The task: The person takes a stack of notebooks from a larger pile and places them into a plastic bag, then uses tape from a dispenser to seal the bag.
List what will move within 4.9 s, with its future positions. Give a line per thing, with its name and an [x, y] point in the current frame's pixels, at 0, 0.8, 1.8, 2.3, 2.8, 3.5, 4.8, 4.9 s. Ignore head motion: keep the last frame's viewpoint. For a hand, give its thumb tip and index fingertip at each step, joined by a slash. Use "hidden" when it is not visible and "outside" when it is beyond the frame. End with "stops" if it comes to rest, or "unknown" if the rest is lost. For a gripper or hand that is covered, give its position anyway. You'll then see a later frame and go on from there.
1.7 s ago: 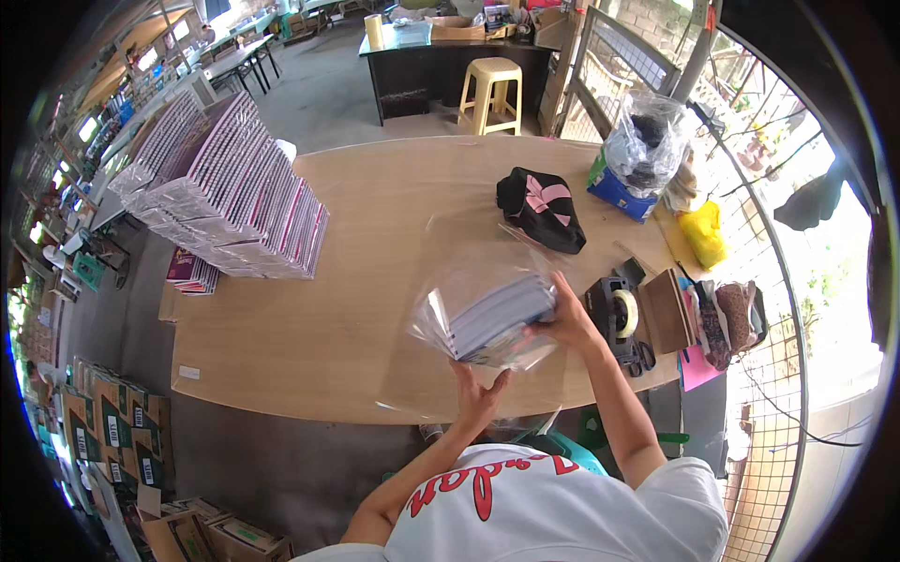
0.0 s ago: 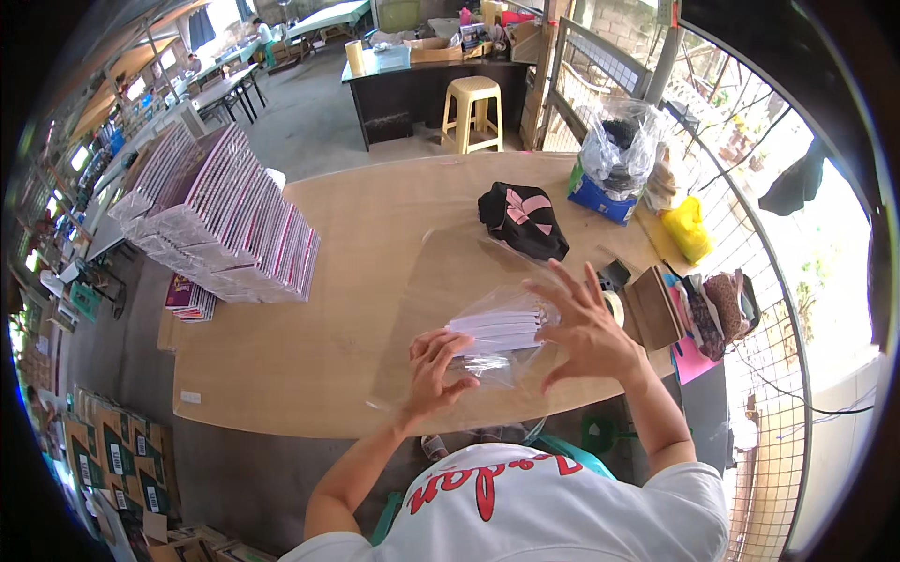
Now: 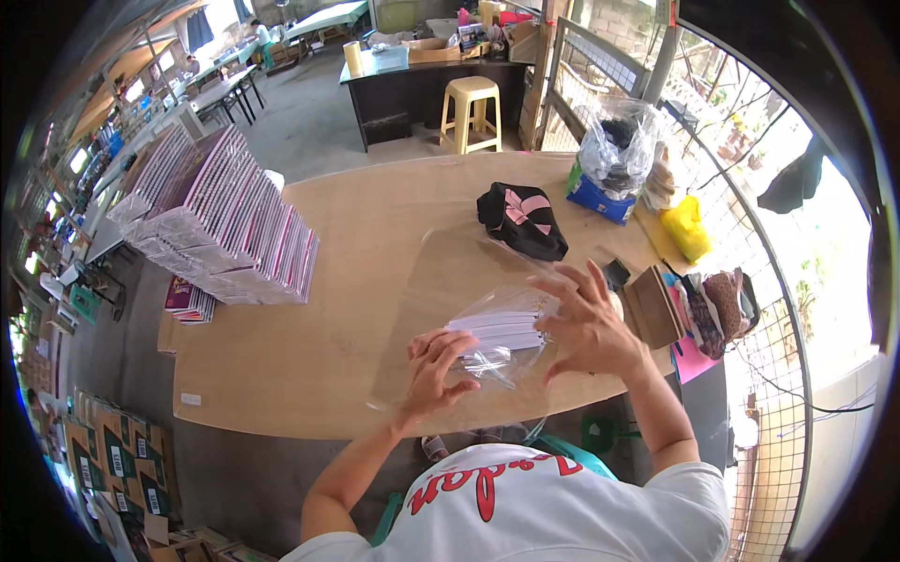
left hand: [480, 388]/[471, 343] [456, 392]/[497, 351] [467, 386]/[487, 344] [459, 391]/[484, 345] [464, 383]/[493, 344] [455, 292]/[427, 246] [469, 334]/[474, 322] [470, 329]/[475, 309]
right hand: [552, 381]/[538, 331] [496, 331]/[483, 315] [613, 315]/[621, 318] [610, 372]/[604, 377] [486, 324]/[491, 252] [533, 344]/[545, 306] [499, 361]/[495, 353] [502, 364]/[493, 353]

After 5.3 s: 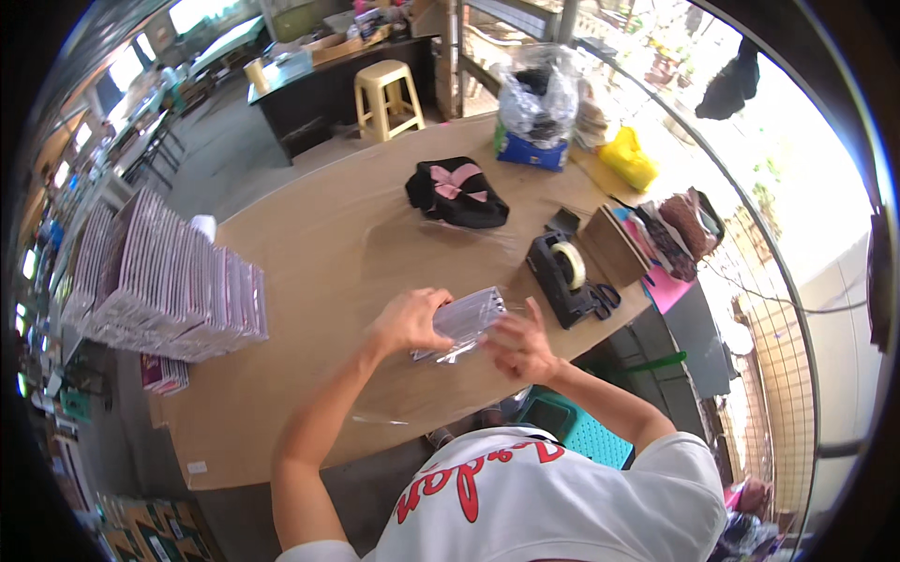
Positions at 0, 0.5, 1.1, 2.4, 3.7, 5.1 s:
left hand: [448, 342]/[450, 302] [450, 339]/[445, 299] [452, 337]/[447, 296] [426, 371]/[378, 293] [486, 367]/[436, 338] [452, 396]/[468, 327]
right hand: [510, 343]/[496, 328] [592, 304]/[596, 311] [468, 333]/[472, 348] [536, 339]/[545, 273] [502, 331]/[501, 304] [461, 323]/[448, 241]

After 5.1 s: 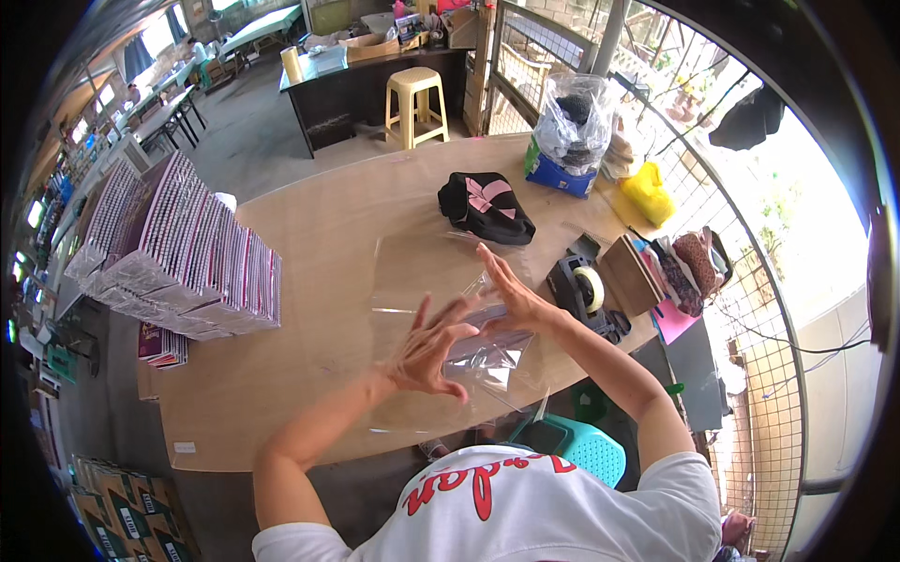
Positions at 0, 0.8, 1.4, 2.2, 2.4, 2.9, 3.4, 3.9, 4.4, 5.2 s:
left hand: [471, 401]/[493, 335] [469, 401]/[492, 347] [461, 402]/[494, 345] [474, 289]/[431, 228] [471, 364]/[451, 329] [461, 336]/[449, 329] [464, 338]/[466, 337] [476, 343]/[481, 310] [485, 351]/[489, 309] [490, 351]/[484, 307]
right hand: [483, 332]/[481, 251] [602, 318]/[605, 328] [516, 329]/[530, 269] [556, 338]/[556, 310] [509, 359]/[519, 324] [503, 326]/[511, 314] [504, 345]/[502, 340] [505, 368]/[488, 357] [596, 320]/[598, 327] [492, 351]/[496, 365]

